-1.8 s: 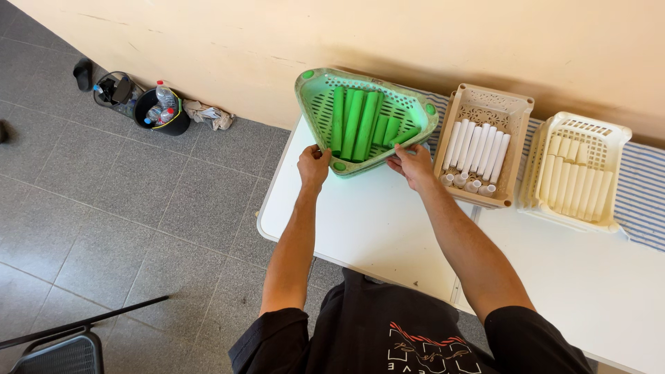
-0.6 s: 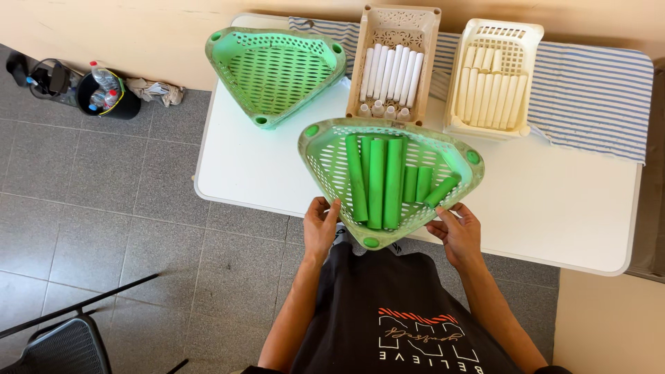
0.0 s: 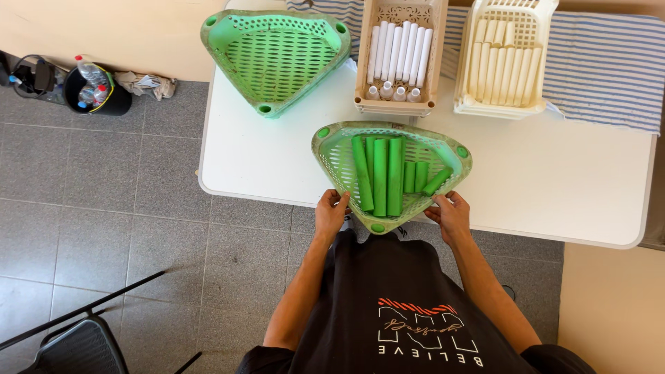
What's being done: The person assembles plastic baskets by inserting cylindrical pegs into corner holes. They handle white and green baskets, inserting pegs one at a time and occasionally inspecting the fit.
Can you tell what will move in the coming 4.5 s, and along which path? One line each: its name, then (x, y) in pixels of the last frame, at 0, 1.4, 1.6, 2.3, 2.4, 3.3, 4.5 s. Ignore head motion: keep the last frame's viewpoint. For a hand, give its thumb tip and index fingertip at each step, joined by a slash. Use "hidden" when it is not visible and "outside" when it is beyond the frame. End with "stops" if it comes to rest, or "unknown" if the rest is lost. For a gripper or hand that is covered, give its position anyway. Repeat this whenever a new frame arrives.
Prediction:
bunch of long green pegs: (379, 176) (381, 177) (382, 177) (385, 178) (386, 179) (429, 167) (500, 179)
left hand: (347, 193)/(346, 195) (339, 181)/(337, 184) (339, 181)/(337, 184) (388, 181)/(357, 168) (389, 181)/(362, 172) (430, 169)/(414, 153) (492, 185)/(476, 163)
right hand: (436, 195)/(437, 193) (442, 191)/(456, 188) (442, 190)/(456, 186) (402, 192)/(417, 180) (400, 189)/(414, 179) (432, 180)/(437, 165) (517, 187)/(520, 183)

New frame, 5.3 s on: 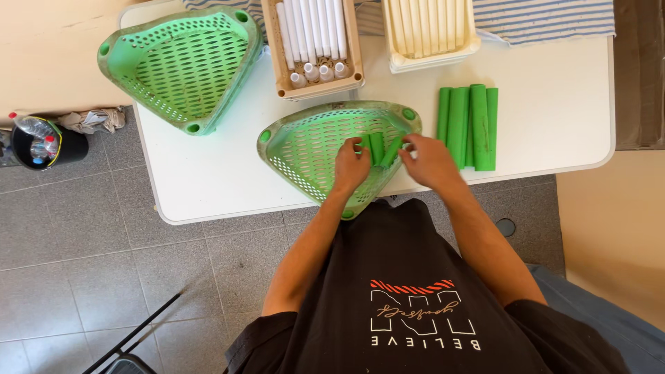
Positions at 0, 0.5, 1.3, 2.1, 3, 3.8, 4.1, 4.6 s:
bunch of short green pegs: (378, 149) (377, 146) (435, 130) (515, 134) (514, 132) (504, 138) stops
left hand: (366, 147)/(360, 137) (368, 148)/(362, 143) (429, 137)/(428, 122) (507, 136)/(503, 127) (457, 148)/(458, 133) (287, 182)/(283, 177) (291, 182)/(287, 177) (296, 184)/(292, 178)
right hand: (402, 150)/(405, 137) (382, 153)/(393, 124) (440, 139)/(451, 115) (518, 136)/(526, 129) (517, 130)/(543, 120) (400, 147)/(424, 123) (407, 146)/(427, 124) (411, 145)/(435, 120)

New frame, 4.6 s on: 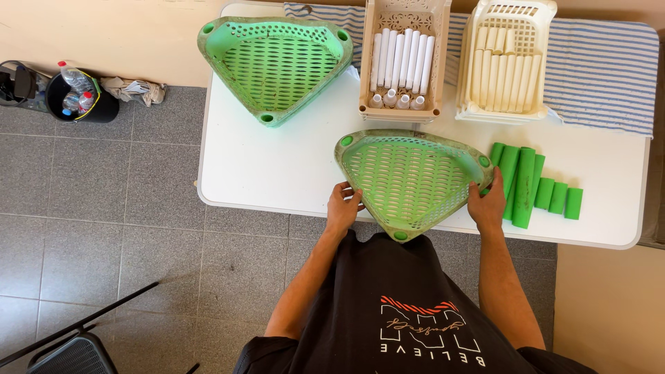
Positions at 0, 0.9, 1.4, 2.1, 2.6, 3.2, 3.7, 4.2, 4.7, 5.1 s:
green triangular basket: (412, 181) (411, 181) (432, 184) (601, 169) (582, 150) (614, 136) (596, 150) stops
green triangular basket: (274, 66) (274, 66) (274, 66) (274, 66) (274, 66) (274, 66) (274, 66) (267, 81) (271, 86) (269, 89)
left hand: (360, 189)/(353, 183) (362, 189)/(356, 185) (389, 199)/(383, 194) (576, 162)/(565, 157) (564, 150)/(556, 144) (516, 163)/(516, 158) (289, 160)/(294, 160) (241, 134)/(231, 138) (240, 141)/(240, 151) (240, 140)/(241, 147)
right hand: (472, 183)/(499, 167) (469, 186)/(489, 173) (510, 189)/(515, 185) outside (658, 168)/(663, 162) outside (418, 149)/(417, 142) (293, 125)/(296, 124) (293, 114)/(298, 116) (294, 115)/(295, 113)

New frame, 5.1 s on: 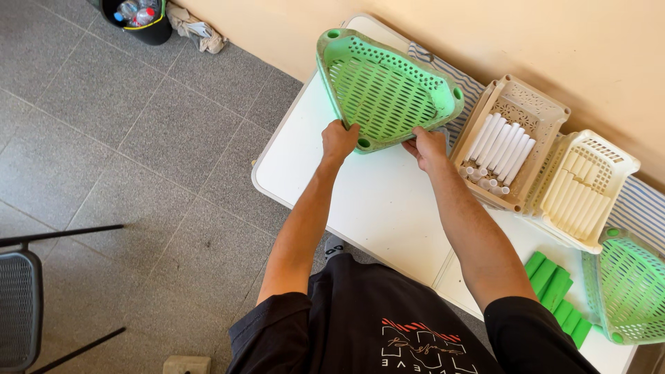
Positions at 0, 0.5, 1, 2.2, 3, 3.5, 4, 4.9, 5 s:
green triangular basket: (384, 91) (386, 89) (377, 143) (459, 243) (500, 248) (498, 251) (472, 228) (549, 207) (558, 210)
green triangular basket: hidden hidden hidden hidden (551, 229) (562, 230) (549, 215) (582, 257) (592, 261)
left hand: (356, 125)/(348, 132) (358, 124)/(344, 123) (324, 106)/(304, 102) (428, 197)/(417, 184) (454, 212)/(447, 196) (427, 197)/(440, 195) (421, 211)/(439, 212) (483, 192)/(496, 183) (498, 200)/(509, 186)
right hand: (414, 128)/(412, 126) (416, 127)/(415, 126) (421, 161)/(417, 161) (536, 278)/(533, 272) (569, 301)/(585, 294) (614, 312)/(657, 302) (610, 301)/outside outside outside

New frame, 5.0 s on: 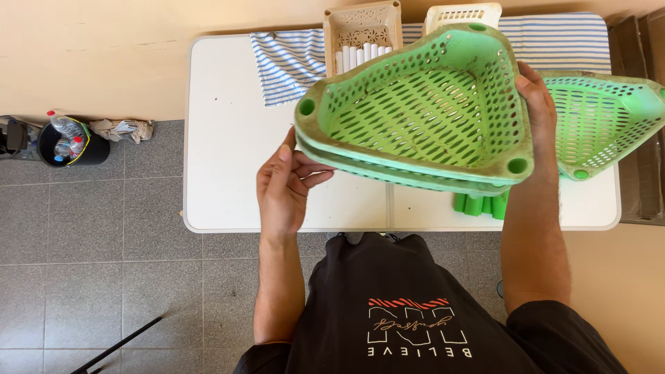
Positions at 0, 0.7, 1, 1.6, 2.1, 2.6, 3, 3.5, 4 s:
green triangular basket: (421, 109) (421, 139) (401, 158) (388, 170) (384, 170) (382, 167) (381, 167) (380, 166) (402, 158)
left hand: (283, 149)/(303, 129) (310, 164)/(309, 138) (320, 156)/(308, 141) (319, 159)/(307, 140) (318, 155)/(310, 138) (318, 149)/(308, 134) (318, 145)/(305, 139) (314, 143)/(308, 142) (306, 118)/(315, 117)
right hand: (523, 74)/(514, 57) (513, 130)/(506, 118) (465, 171)/(470, 163) (435, 199)/(439, 182) (427, 193)/(428, 182) (426, 185)/(427, 177) (445, 154)/(460, 146) (448, 153)/(450, 152) (505, 132)/(495, 138)

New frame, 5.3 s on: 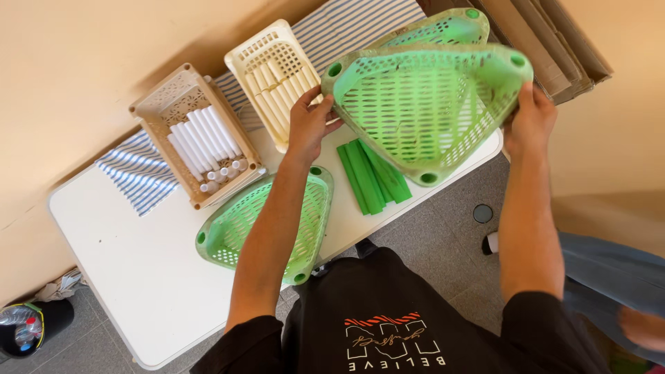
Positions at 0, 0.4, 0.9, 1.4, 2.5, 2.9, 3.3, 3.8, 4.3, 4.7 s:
green triangular basket: (426, 107) (419, 56) (408, 63) (394, 69) (349, 121) stops
green triangular basket: (268, 226) (268, 226) (268, 226) (268, 226) (264, 235) (262, 241) (256, 241) (238, 247) (229, 257) (213, 273)
left hand: (328, 98)/(323, 89) (346, 107)/(338, 105) (351, 101)/(346, 95) (297, 169)/(296, 155) (224, 276)/(217, 274) (222, 280)/(216, 277) (215, 280)/(210, 277) (208, 287)/(218, 280) (231, 286)/(244, 283) (232, 272)/(248, 260)
right hand: (528, 85)/(514, 84) (494, 7)/(487, 11) (487, 17)/(478, 22) (446, 49)/(448, 48) (317, 188)/(321, 182) (318, 192)/(321, 186) (314, 190)/(317, 185) (260, 188)/(264, 193) (192, 240)/(187, 233) (162, 268)/(137, 231)

